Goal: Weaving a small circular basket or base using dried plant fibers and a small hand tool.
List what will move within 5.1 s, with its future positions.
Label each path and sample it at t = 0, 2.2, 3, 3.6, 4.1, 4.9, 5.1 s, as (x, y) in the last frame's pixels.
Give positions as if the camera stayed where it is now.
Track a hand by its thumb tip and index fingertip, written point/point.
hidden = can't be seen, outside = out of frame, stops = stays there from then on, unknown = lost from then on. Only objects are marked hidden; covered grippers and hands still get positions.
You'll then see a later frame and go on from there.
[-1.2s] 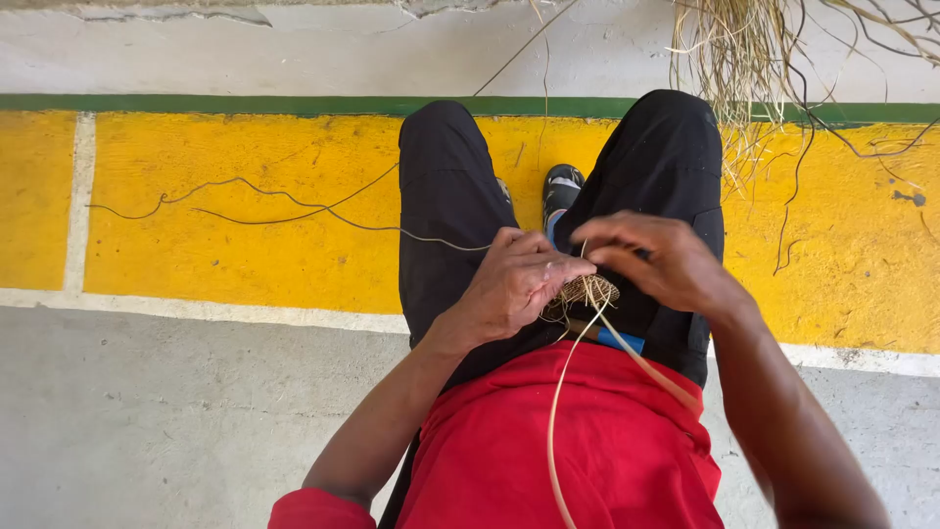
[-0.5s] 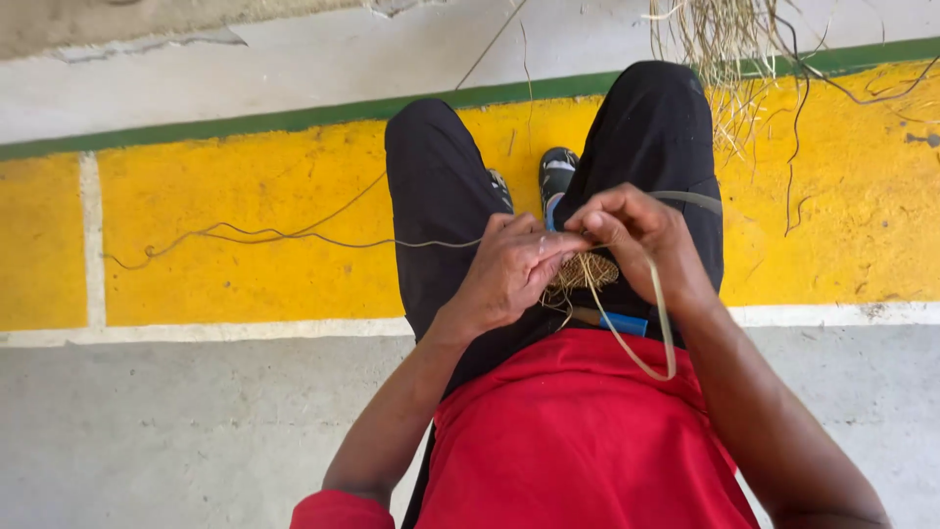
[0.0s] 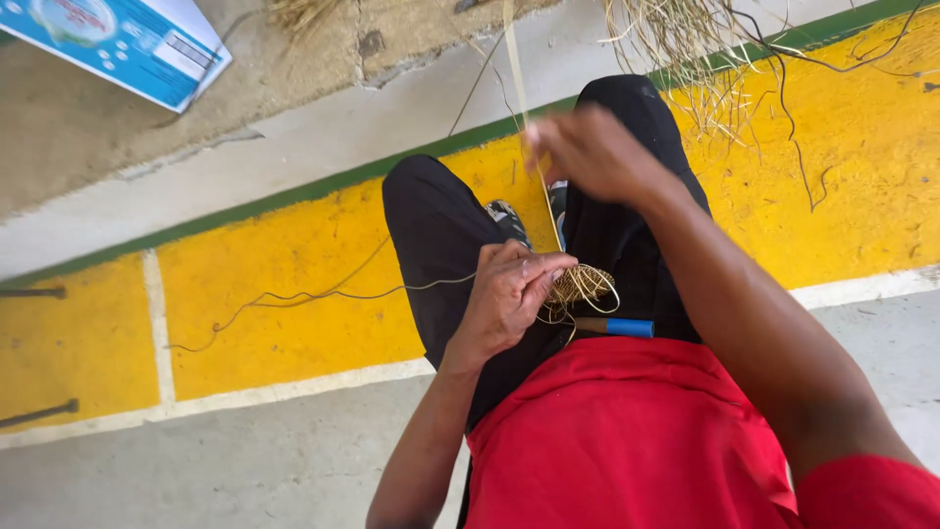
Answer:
small round woven base: (579, 284) (571, 288) (568, 294) (575, 295) (575, 295) (584, 302) (585, 293)
long pale weaving fiber strand: (527, 132) (557, 223) (606, 124) (541, 421) (664, 316) (647, 396) (642, 358)
left hand: (556, 275)/(570, 261) (553, 256)/(563, 260) (551, 277)/(561, 257) (554, 295)/(568, 275) (553, 287)/(564, 268) (562, 292)/(577, 278) (567, 286)/(581, 272)
right hand: (534, 130)/(535, 155) (762, 258)/(750, 246) (571, 279)/(569, 268) (570, 262)/(555, 253) (593, 217)/(592, 203) (598, 258)/(584, 244) (573, 244)/(563, 242)

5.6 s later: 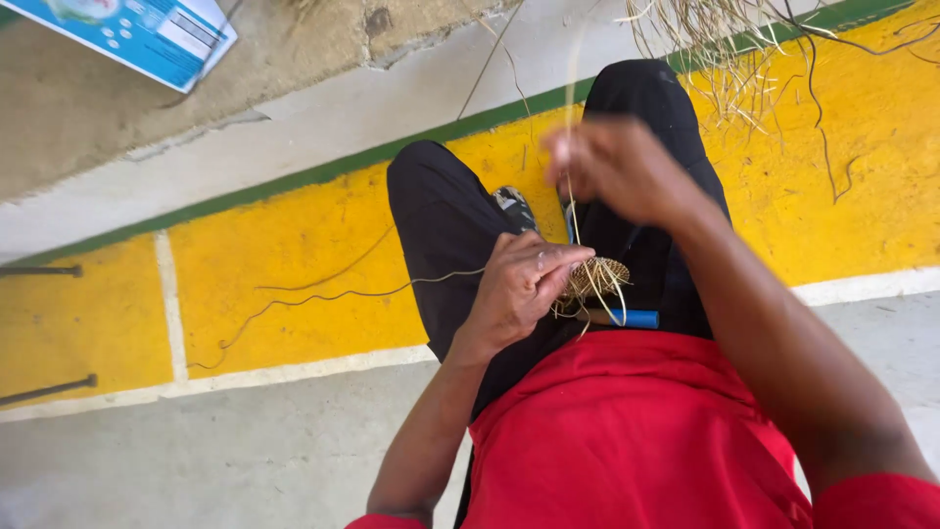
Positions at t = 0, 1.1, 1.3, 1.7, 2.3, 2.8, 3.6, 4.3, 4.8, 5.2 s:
small round woven base: (593, 278) (587, 279) (583, 276) (577, 281) (575, 283) (566, 286) (581, 292) (596, 299) (595, 287) (600, 267)
long pale weaving fiber strand: (570, 184) (589, 196) (593, 199) (554, 188) (626, 258) (677, 270) (595, 512) (585, 210) (628, 387) (529, 178)
left hand: (574, 269)/(589, 254) (566, 256)/(570, 249) (573, 261)/(571, 250) (560, 250)/(567, 259) (559, 264)/(564, 256) (553, 271)/(568, 246) (558, 291)/(576, 267) (566, 299)/(585, 281) (567, 290)/(586, 274) (553, 260)/(568, 240)
right hand: (559, 148)/(547, 146) outside (640, 233)/(622, 209) (642, 290)/(619, 293) (609, 274)/(613, 267) (586, 274)/(582, 267) (580, 251)/(563, 235) (603, 95)/(598, 100) (570, 169)/(570, 188) (563, 154)/(557, 160)

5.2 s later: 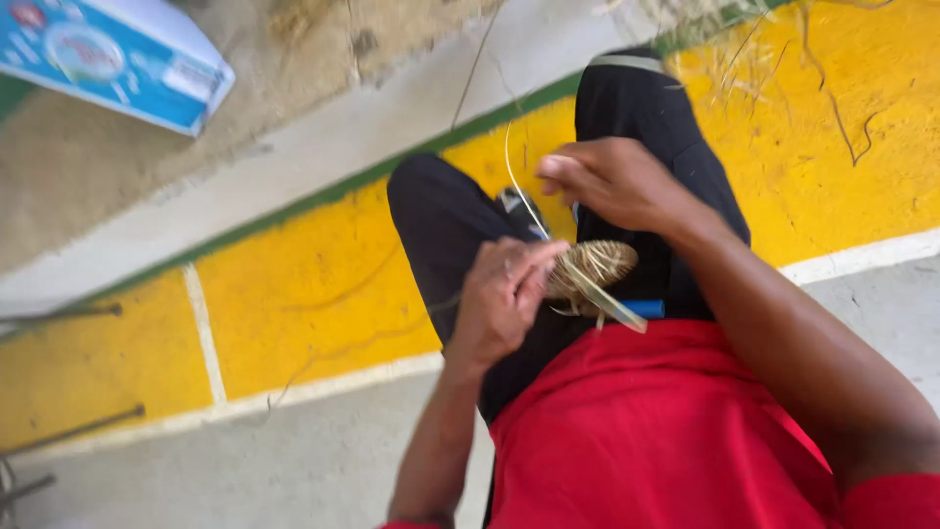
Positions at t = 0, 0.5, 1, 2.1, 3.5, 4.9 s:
small round woven base: (593, 266) (579, 315) (561, 315) (560, 308) (578, 292) (580, 289)
long pale weaving fiber strand: (517, 184) (603, 226) (599, 247) (588, 213) (626, 279) hidden
left hand: (546, 262)/(559, 242) (566, 333)/(559, 311) (564, 333)/(532, 340) (569, 317)/(543, 320) (567, 282)/(566, 279) (562, 262)/(564, 259)
right hand: (547, 157)/(543, 163) (607, 324)/(596, 309) (607, 325)/(597, 315) (598, 312)/(588, 301) (587, 238)/(594, 243) unknown

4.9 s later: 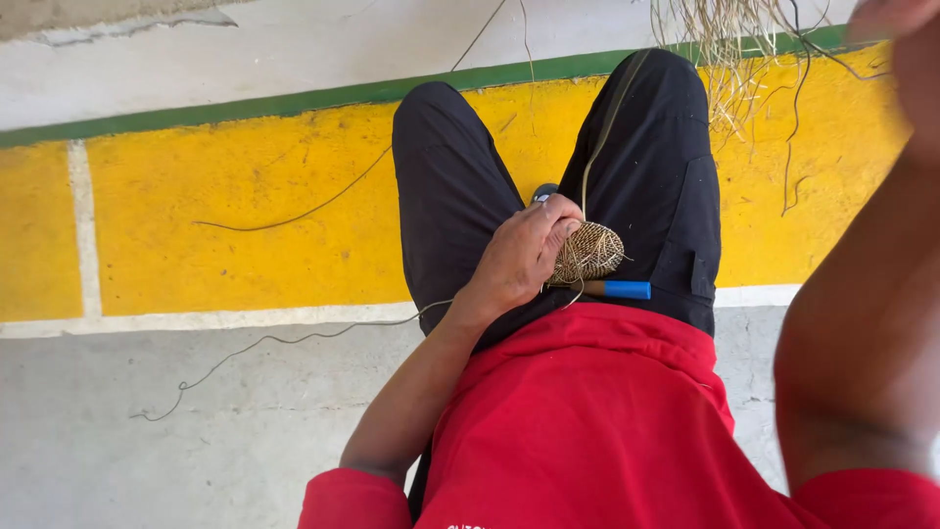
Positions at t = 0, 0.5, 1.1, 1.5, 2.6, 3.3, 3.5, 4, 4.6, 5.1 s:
small round woven base: (585, 251) (575, 258) (582, 253) (574, 248) (605, 258) (598, 267) (596, 261) (597, 268) (590, 268) (602, 258)
long pale weaving fiber strand: hidden (594, 240) (552, 182) (563, 178) (626, 301) (679, 343) (605, 161) (652, 353) (622, 274) (585, 160)
left hand: (575, 219)/(575, 216) (572, 217)/(574, 225) (573, 218)/(574, 221) (567, 220)/(567, 211) (591, 237)/(595, 231) (581, 261)/(604, 245) (580, 259)/(602, 240) (579, 253)/(608, 239) (578, 249)/(600, 233) (585, 242)/(606, 233)

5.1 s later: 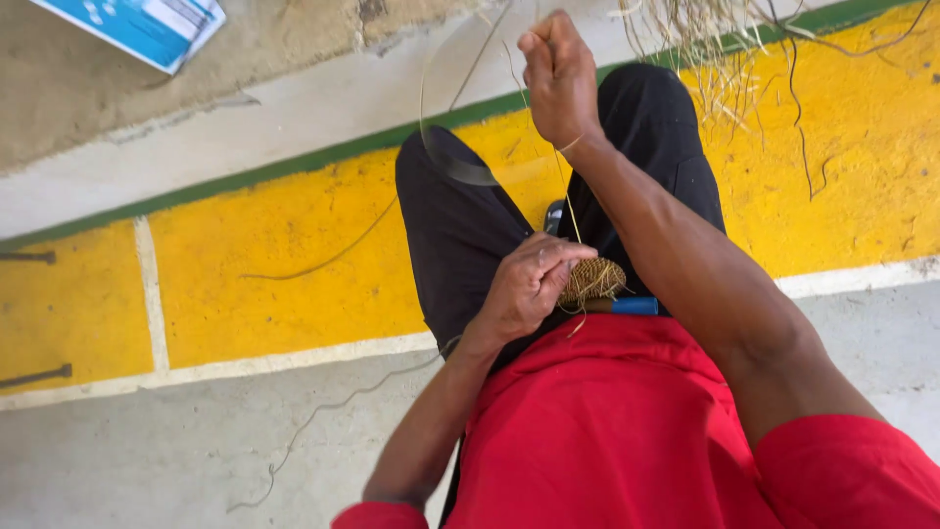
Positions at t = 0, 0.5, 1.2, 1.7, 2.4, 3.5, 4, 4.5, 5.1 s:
small round woven base: (589, 279) (575, 284) (571, 294) (567, 280) (564, 279) (565, 291) (573, 293) (581, 311) (585, 312)
long pale weaving fiber strand: (566, 191) (559, 208) (552, 204) (596, 205) (673, 208) (671, 216) (699, 366) (723, 367) (750, 313)
left hand: (571, 265)/(588, 255) (566, 251)/(579, 246) (571, 261)/(576, 249) (548, 238)/(564, 235) (548, 249)/(549, 246) (555, 267)/(556, 264) (556, 290)/(561, 281) (556, 309)/(591, 294) (572, 310)/(596, 278)
right hand: (525, 37)/(533, 56) (803, 69)/(762, 73) (583, 273)/(577, 273) unknown

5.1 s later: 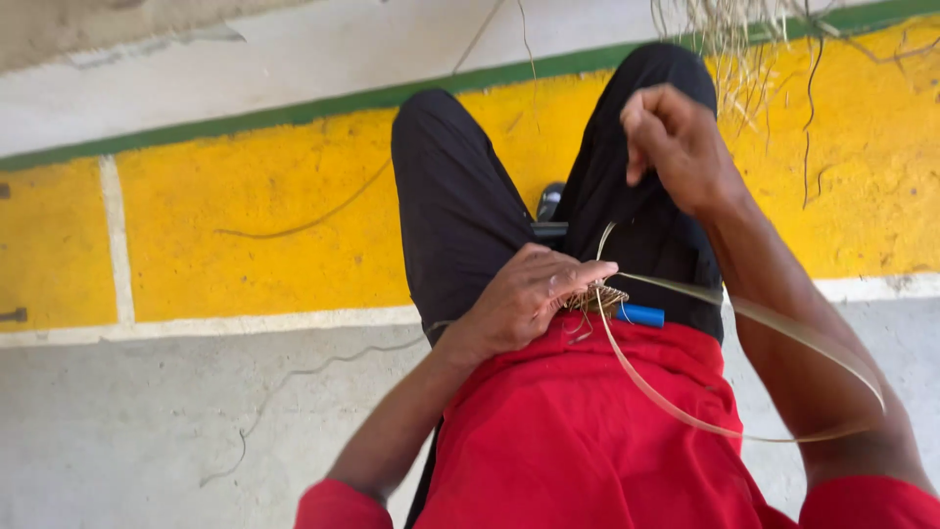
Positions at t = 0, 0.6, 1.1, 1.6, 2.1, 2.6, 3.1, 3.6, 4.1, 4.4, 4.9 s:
small round woven base: (592, 295) (611, 290) (602, 280) (607, 279) (593, 287) (598, 282) (604, 277) (620, 276) (595, 272) (587, 272) (578, 254)
long pale weaving fiber strand: (764, 316) (614, 179) (663, 262) (670, 211) (626, 273) (658, 303) (631, 165) (605, 189) (645, 165) (620, 224) (648, 142)
left hand: (578, 291)/(610, 261) (588, 280)/(617, 262) (585, 257)/(603, 244) (601, 262)/(605, 251) (590, 259)/(602, 250) (584, 267)/(600, 259) (593, 256)/(610, 247) (606, 266)/(624, 257) (584, 234)/(597, 236) (575, 236)/(596, 236) (570, 229)/(559, 221)
right hand: (611, 156)/(606, 160) (644, 26)/(658, 57) (636, 225)/(637, 217) (612, 208)/(625, 218) (602, 247)/(630, 260) (592, 226)/(596, 233) (613, 201)/(598, 215) (610, 38)/(631, 81) outside (662, 244)/(641, 230) (612, 319)/(616, 290)

